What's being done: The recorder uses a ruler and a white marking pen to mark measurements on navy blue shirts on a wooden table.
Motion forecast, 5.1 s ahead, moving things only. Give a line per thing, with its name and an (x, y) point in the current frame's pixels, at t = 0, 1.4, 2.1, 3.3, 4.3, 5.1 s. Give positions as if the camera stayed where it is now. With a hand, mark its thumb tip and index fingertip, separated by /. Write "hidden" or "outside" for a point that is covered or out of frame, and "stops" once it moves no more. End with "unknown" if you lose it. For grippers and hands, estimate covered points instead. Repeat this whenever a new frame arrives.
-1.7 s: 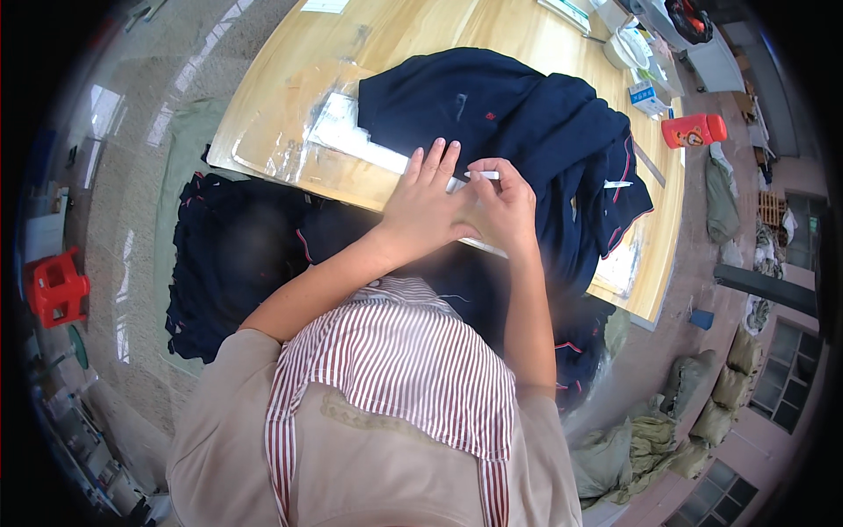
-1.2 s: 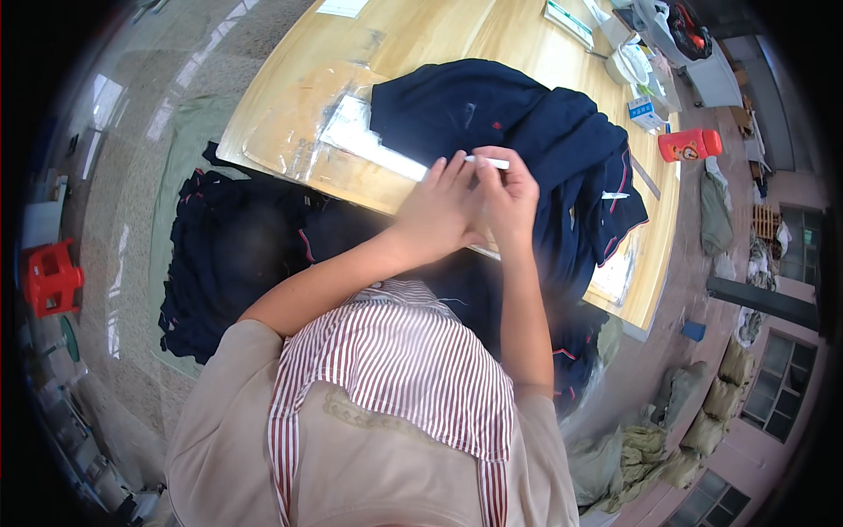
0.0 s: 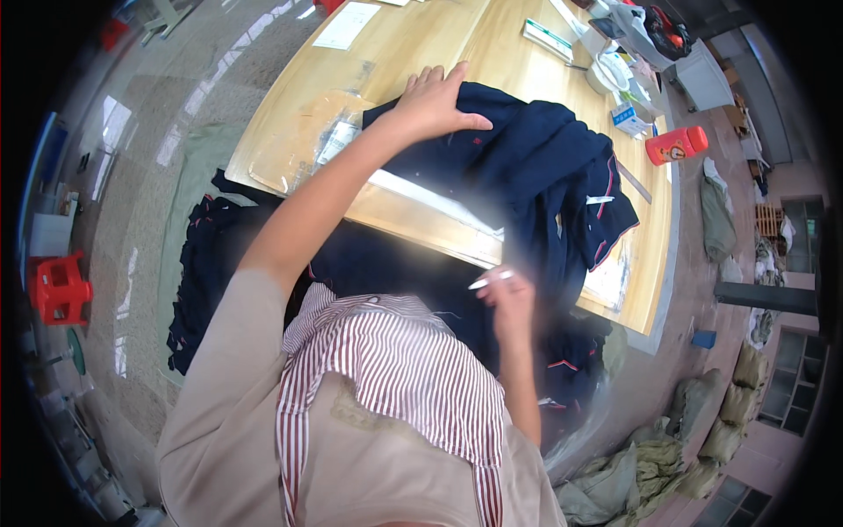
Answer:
white marking pen: (490, 279) (457, 289) (453, 309) hidden (601, 355) (546, 342)
navy shirt with red trim: (520, 158) (222, 289) hidden hidden hidden hidden
navy shirt with red trim: hidden (352, 268) (350, 275) (608, 381) (531, 343) (535, 335)
left hand: (480, 123)/(460, 61) (279, 249)/(282, 271) (284, 239)/(280, 260) (459, 451)/(527, 384) (532, 317)/(527, 315) (524, 351)/(511, 345)
right hand: (489, 271)/(481, 279) (442, 287)/(437, 281) (424, 307)/(429, 289) (646, 380)/(638, 310) (579, 342)/(590, 322) (521, 348)/(543, 313)

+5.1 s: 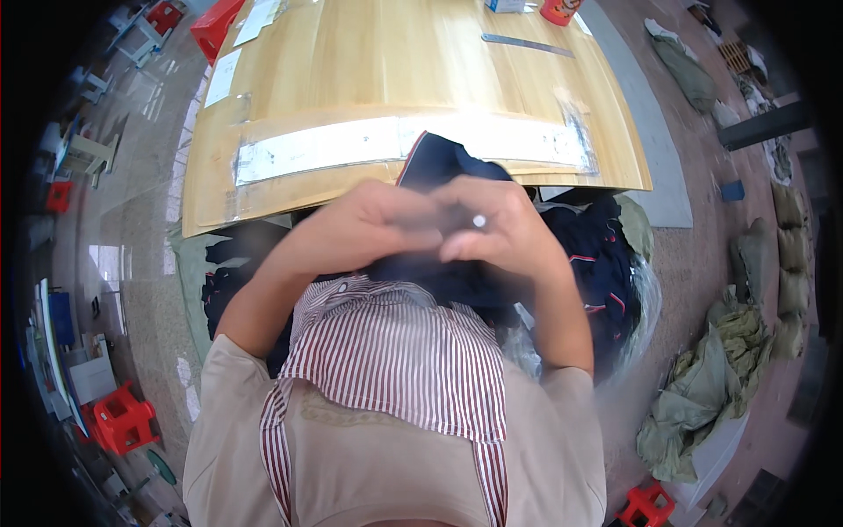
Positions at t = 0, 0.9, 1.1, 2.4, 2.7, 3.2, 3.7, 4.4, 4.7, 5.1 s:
white marking pen: (478, 221) (439, 150) (433, 141) (412, 137) (407, 133) (399, 111) (373, 132) (340, 133) (329, 137) (378, 108)
navy shirt with red trim: (454, 217) (348, 233) (341, 214) (354, 189) (363, 202) (361, 200) (340, 201) (340, 201) (340, 201) (347, 197)
left hand: (430, 235)/(421, 237) (247, 209)/(253, 205) (273, 182)/(276, 180) (296, 160)/(294, 154) (364, 164)/(361, 146) (379, 171)/(371, 141) (378, 169)/(372, 142) (373, 171)/(366, 144) (371, 166)/(361, 138) (356, 161)/(355, 147)
right hand: (449, 240)/(457, 194) (415, 170)/(410, 177) (401, 134)/(404, 129) (400, 134)/(398, 125) (399, 133)/(391, 129) (386, 104)/(377, 103) (370, 137)/(368, 131) (340, 137)/(337, 131) (327, 138)/(328, 135) (377, 95)/(368, 106)

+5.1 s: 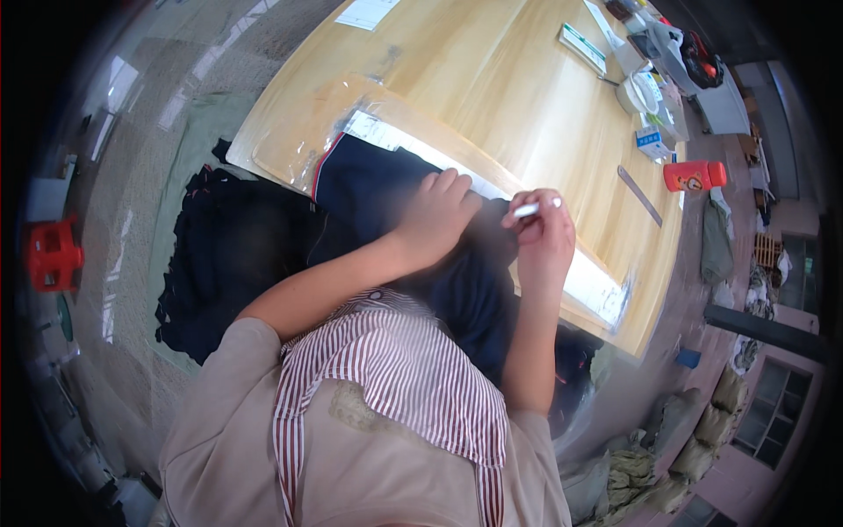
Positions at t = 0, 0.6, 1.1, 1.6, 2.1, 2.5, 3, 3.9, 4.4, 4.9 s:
white marking pen: (535, 208) (472, 280) (517, 332) (502, 275) (488, 231) hidden hidden hidden (506, 229) (504, 229)
navy shirt with red trim: (435, 244) (439, 282) (445, 294) (719, 240) (529, 168) (527, 165) (530, 167) (543, 178) (528, 167) (534, 165)
left hand: (463, 216)/(472, 203) (438, 255)/(446, 249) (434, 237)/(449, 233) unknown
right hand: (543, 195)/(526, 197) (450, 271)/(454, 274) (493, 332)/(490, 320) unknown

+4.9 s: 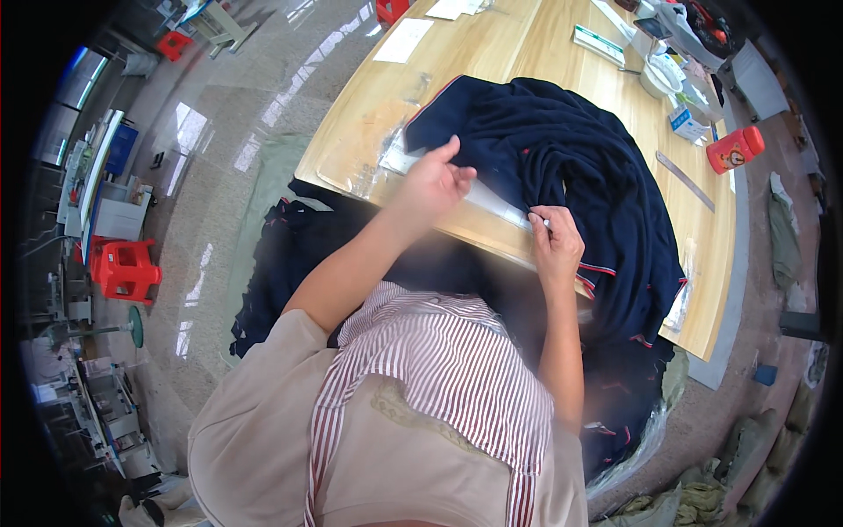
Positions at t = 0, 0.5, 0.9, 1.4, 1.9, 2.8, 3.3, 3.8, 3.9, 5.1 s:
white marking pen: (544, 221) (542, 221) (541, 222) (542, 222) (541, 223) (540, 225) (537, 229) (532, 205) (528, 204) (520, 180)
left hand: (459, 138)/(462, 155) (427, 142)/(415, 154) (423, 152)/(417, 166) (425, 150)/(419, 165) (428, 149)/(421, 166) (496, 207)/(508, 200) (509, 232)/(521, 210) (524, 255)/(525, 211) (525, 256)/(525, 210) (531, 246)/(525, 200)

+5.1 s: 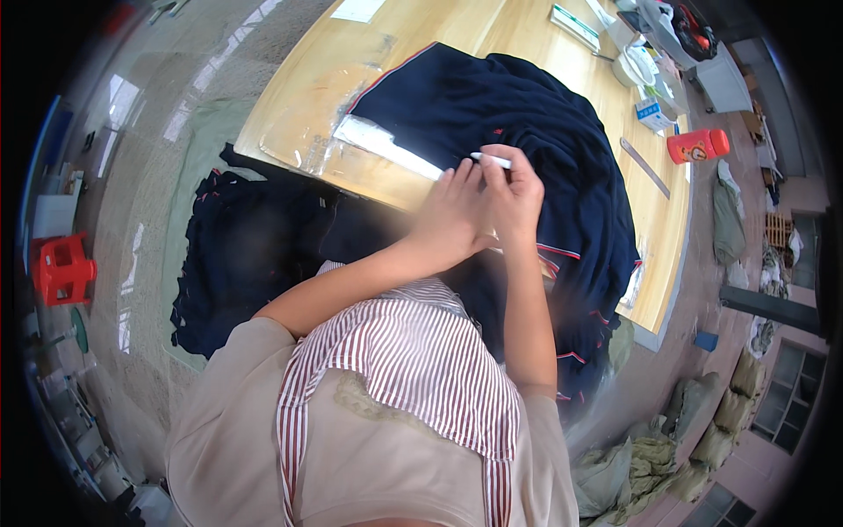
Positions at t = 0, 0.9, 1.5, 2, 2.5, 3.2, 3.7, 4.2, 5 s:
white marking pen: (491, 159) (547, 230) (466, 281) (438, 250) (452, 280) (509, 274) (477, 310) (430, 330) (539, 207)
navy shirt with red trim: (529, 138) (529, 138) (474, 60) (234, 269) (225, 264) hidden hidden hidden hidden
navy shirt with red trim: hidden hidden hidden (361, 245) (361, 245) (359, 261) (389, 268) (267, 364) (451, 231)
left hand: (495, 227)/(493, 180) (497, 215)/(491, 173) outside (256, 303)/(253, 304) (312, 209)/(313, 207) (216, 241)/(266, 229) (329, 293)/(337, 285) (65, 390)/(96, 365) (379, 154)/(384, 148)
right hand: (485, 157)/(485, 153) (552, 218)/(537, 228) (473, 267)/(464, 276) (427, 252)/(420, 248) (437, 281)/(432, 273) (479, 277)/(496, 262) (457, 313)/(464, 293) (405, 389)/(404, 346) (521, 190)/(527, 185)

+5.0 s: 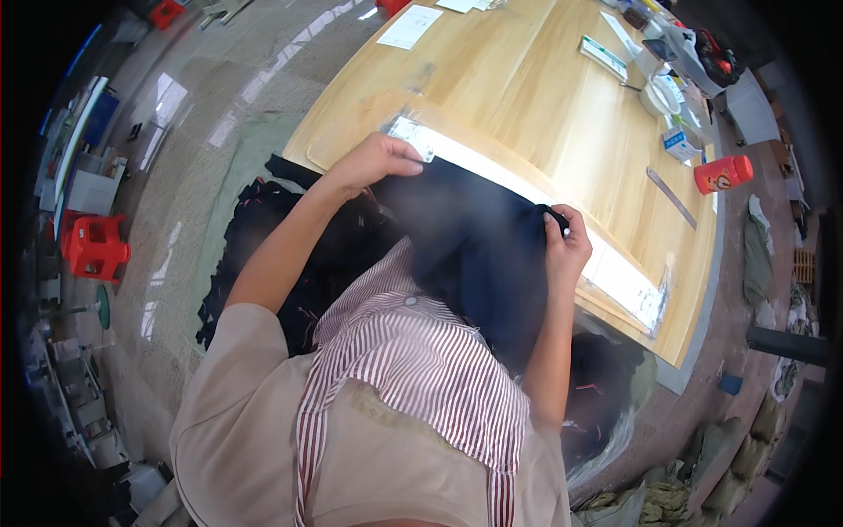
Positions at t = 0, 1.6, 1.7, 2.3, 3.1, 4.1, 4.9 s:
white marking pen: (565, 232) (549, 219) (550, 219) (531, 200) (527, 181) (542, 240) (523, 305)
navy shirt with red trim: (481, 250) (463, 244) (465, 245) (463, 244) (463, 244) (466, 240) (470, 297)
left hand: (417, 172)/(422, 167) (507, 233)/(515, 203) (508, 234)/(516, 203) (509, 237)/(520, 202) (514, 235)/(520, 197) (515, 212)/(514, 208) (474, 271)/(508, 263)
right hand: (549, 214)/(554, 210) (539, 214)/(542, 206) (540, 214)/(543, 206) (533, 194)/(528, 195) (519, 180)/(520, 178) (541, 228)/(528, 230) (497, 295)/(497, 283)

